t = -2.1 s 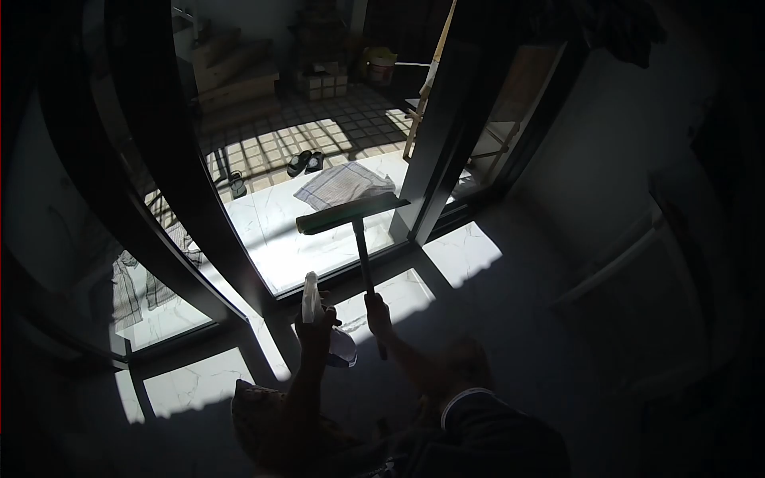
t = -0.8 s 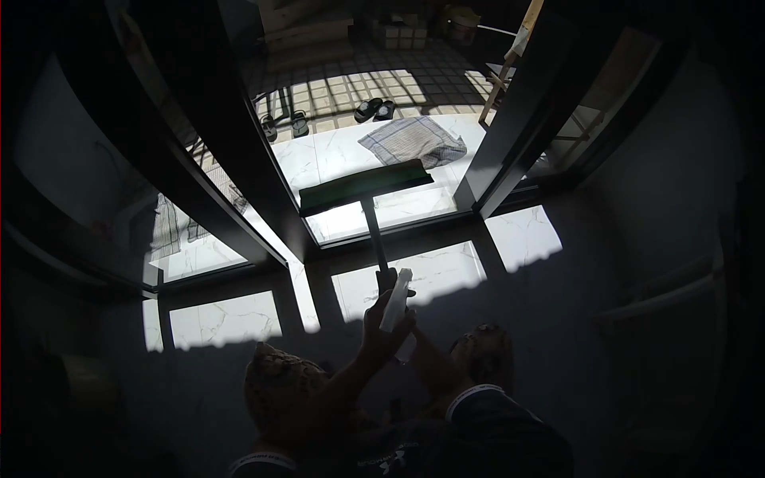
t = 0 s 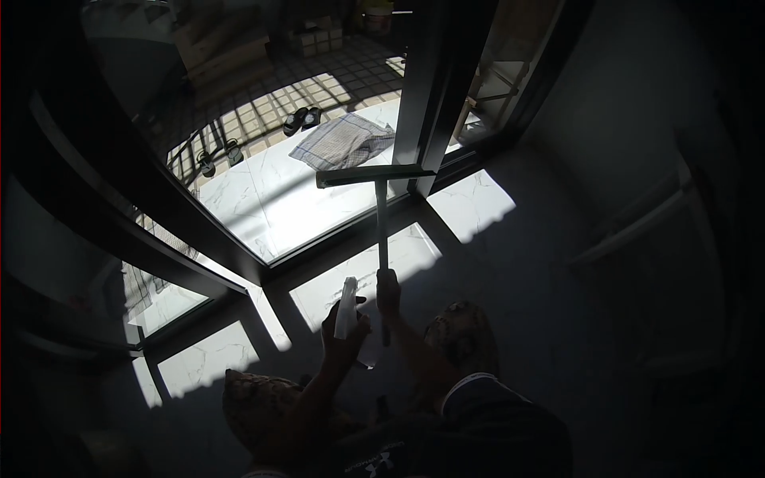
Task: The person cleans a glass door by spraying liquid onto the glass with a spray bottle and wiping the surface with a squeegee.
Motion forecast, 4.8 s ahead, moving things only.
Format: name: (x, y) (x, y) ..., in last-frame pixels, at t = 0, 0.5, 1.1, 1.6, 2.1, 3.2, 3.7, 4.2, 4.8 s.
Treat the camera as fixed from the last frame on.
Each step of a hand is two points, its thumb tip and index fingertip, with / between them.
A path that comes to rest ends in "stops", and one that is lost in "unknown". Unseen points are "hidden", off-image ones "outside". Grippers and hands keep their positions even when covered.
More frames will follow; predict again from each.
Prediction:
green long-handled squeegee: (381, 197) (421, 127) (404, 208) (353, 229) (287, 267) (309, 266) (319, 217) (339, 73) (348, 251)
white spray bottle: (349, 323) (359, 323) (356, 330) (353, 350) (368, 353) stops
left hand: (367, 321)/(352, 295) (375, 320)/(364, 298) (372, 332)/(369, 315) (371, 352)/(365, 329) (379, 356)/(371, 332) (377, 355)/(372, 331) (382, 358)/(378, 335) stops
right hand: (381, 272)/(380, 277) (404, 204)/(398, 212) (386, 254)/(380, 270) (338, 283)/(334, 296) (320, 289)/(318, 301) (326, 307)/(329, 310) (337, 290)/(340, 294) (349, 171)/(353, 179) (366, 296)/(370, 299)

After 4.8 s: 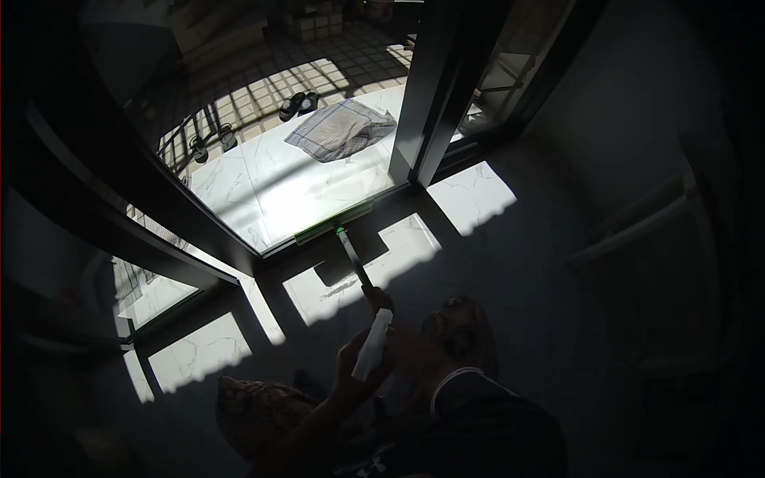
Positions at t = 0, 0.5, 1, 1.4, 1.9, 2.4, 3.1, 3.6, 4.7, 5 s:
green long-handled squeegee: (345, 241) (396, 116) (446, 25) (387, 180) (364, 219) (476, 183) (418, 286) (596, 108) hidden hidden
white spray bottle: (372, 354) (383, 354) (378, 348) (380, 344) (380, 335) (360, 299) (362, 330) outside hidden hidden
left hand: (390, 356)/(385, 334) (403, 357)/(395, 328) (395, 353)/(389, 323) (397, 352)/(393, 332) (397, 343)/(390, 316) (378, 303)/(374, 285) (378, 329)/(368, 313) outside unknown
right hand: (364, 289)/(368, 292) (396, 206)/(397, 213) (434, 111)/(433, 128) (375, 244)/(374, 259) (370, 295)/(372, 300) (426, 262)/(430, 281) (395, 376)/(400, 389) outside unknown

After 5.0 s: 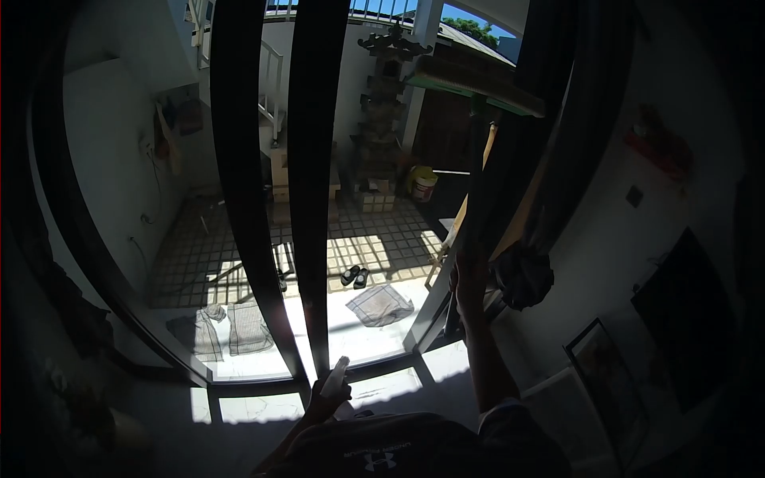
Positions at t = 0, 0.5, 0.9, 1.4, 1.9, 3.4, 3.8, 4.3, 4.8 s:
green long-handled squeegee: (478, 129) (430, 47) (433, 51) (430, 104) (403, 226) (505, 120) (485, 158) (441, 278) (502, 174)
white spray bottle: (335, 382) (317, 368) (304, 363) (311, 365) (315, 361) (404, 355) (416, 355) (423, 356) (423, 358)
left hand: (346, 385)/(345, 360) (330, 373)/(327, 352) (319, 367)/(315, 346) (323, 368)/(321, 346) (329, 366)/(329, 343) (421, 355)/(413, 344) (430, 355)/(423, 343) (435, 357)/(428, 346) (436, 358)/(429, 346)
right hand: (460, 253)/(462, 241) (417, 158)/(421, 150) (423, 141)/(419, 154) (414, 213)/(412, 210) (397, 321)/(397, 314) (507, 202)/(503, 195) (495, 246)/(496, 236) (463, 341)/(463, 334) (507, 258)/(508, 249)

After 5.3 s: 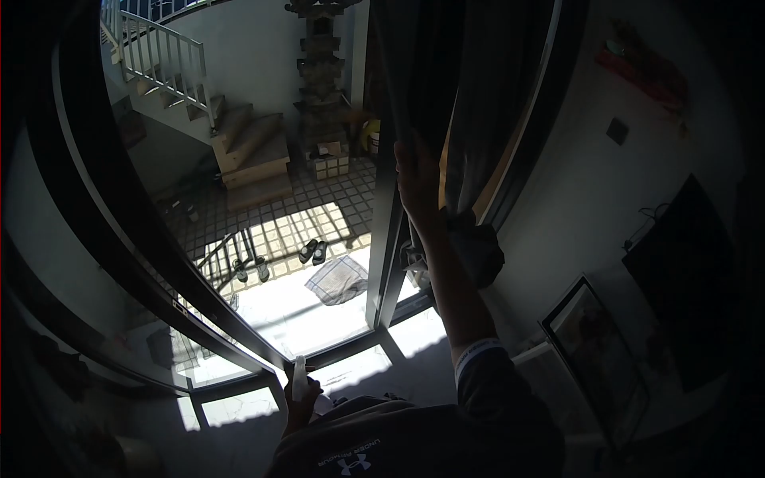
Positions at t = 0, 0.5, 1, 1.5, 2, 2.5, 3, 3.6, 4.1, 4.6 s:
green long-handled squeegee: (392, 78) (374, 157) (365, 269) (363, 307) (315, 224) (280, 159) (301, 209) (296, 322) (256, 195) (243, 204)
white spray bottle: (302, 385) (307, 386) (307, 389) (309, 389) (306, 386) (266, 383) (231, 381) (220, 400) (215, 405) (206, 403)
left hand: (315, 385)/(302, 358) (317, 387)/(305, 361) (324, 388)/(310, 372) (324, 390)/(315, 377) (318, 386)/(311, 372) (280, 383)/(269, 364) (242, 380)/(239, 367) (230, 406)/(227, 388) (226, 409)/(220, 390) (217, 405)/(212, 390)
right hand: (397, 148)/(401, 133) (388, 259)/(391, 245) (385, 331)/(388, 320) (394, 363)/(396, 360) (353, 316)/(356, 297) (311, 281)/(316, 264) (315, 317)/(322, 306) (315, 391)/(320, 384) (265, 318)/(277, 302) (262, 318)/(272, 304)

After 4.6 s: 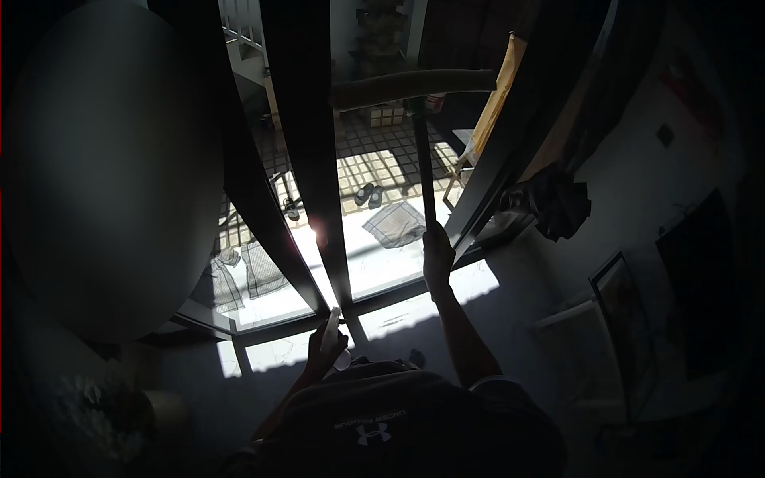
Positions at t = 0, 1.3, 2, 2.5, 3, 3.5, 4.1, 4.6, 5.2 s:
green long-handled squeegee: (420, 122) (400, 262) (457, 139) (458, 172) (456, 217) (473, 224) (481, 172) (466, 215) (463, 225)
white spray bottle: (331, 336) (334, 335) (349, 331) (392, 319) (422, 331) (427, 337) (433, 335) (429, 338) (431, 331)
left hand: (346, 335)/(340, 319) (346, 338)/(342, 319) (363, 334)/(354, 308) (409, 318)/(393, 294) (439, 328)/(417, 311) (444, 338)/(431, 326) (450, 334)/(435, 323) (444, 338)/(430, 328) (445, 331)/(433, 319)
right hand: (426, 234)/(433, 222) (420, 326)/(423, 321) (466, 237)/(470, 226) (476, 255)/(477, 247) (474, 284)/(475, 277) (491, 290)/(491, 283) (495, 241)/(495, 235) (477, 272)/(478, 266) (484, 290)/(484, 284)

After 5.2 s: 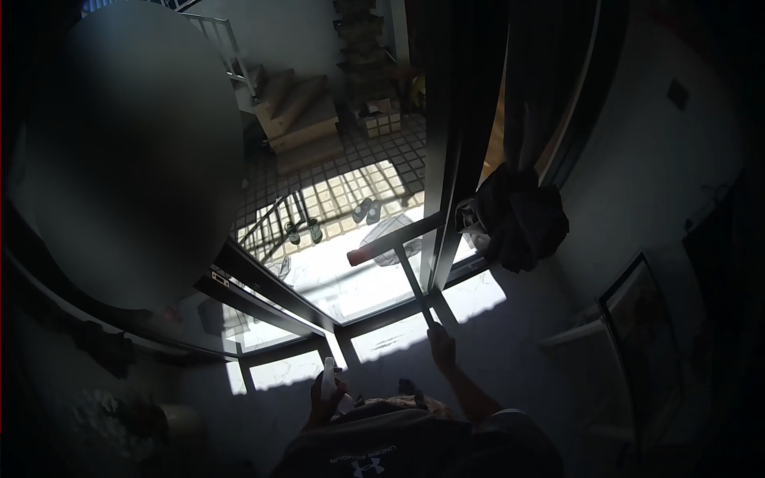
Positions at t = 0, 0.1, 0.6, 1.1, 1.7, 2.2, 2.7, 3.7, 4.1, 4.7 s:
green long-handled squeegee: (403, 256) (377, 235) (325, 220) (325, 270) (348, 338) (333, 257) (340, 257) (388, 277) (403, 277) (420, 299)
white spray bottle: (330, 384) (328, 379) (273, 380) (237, 388) (233, 391) (237, 390) (251, 383) (323, 354) (334, 351) (316, 357)
left hand: (346, 386)/(337, 371) (344, 382)/(336, 367) (286, 383)/(276, 364) (246, 391)/(245, 381) (242, 394)/(239, 381) (249, 395)/(247, 379) (264, 386)/(257, 361) (338, 360)/(334, 342) (349, 356)/(345, 338) (331, 362)/(326, 345)
right hand: (429, 331)/(432, 323) (413, 314)/(417, 302) (351, 308)/(356, 296) (337, 341)/(340, 336) (360, 375)/(366, 382) (348, 347)/(357, 343) (359, 338)/(366, 335) (419, 348)/(423, 346) (431, 348)/(435, 349) (416, 350)/(416, 351)

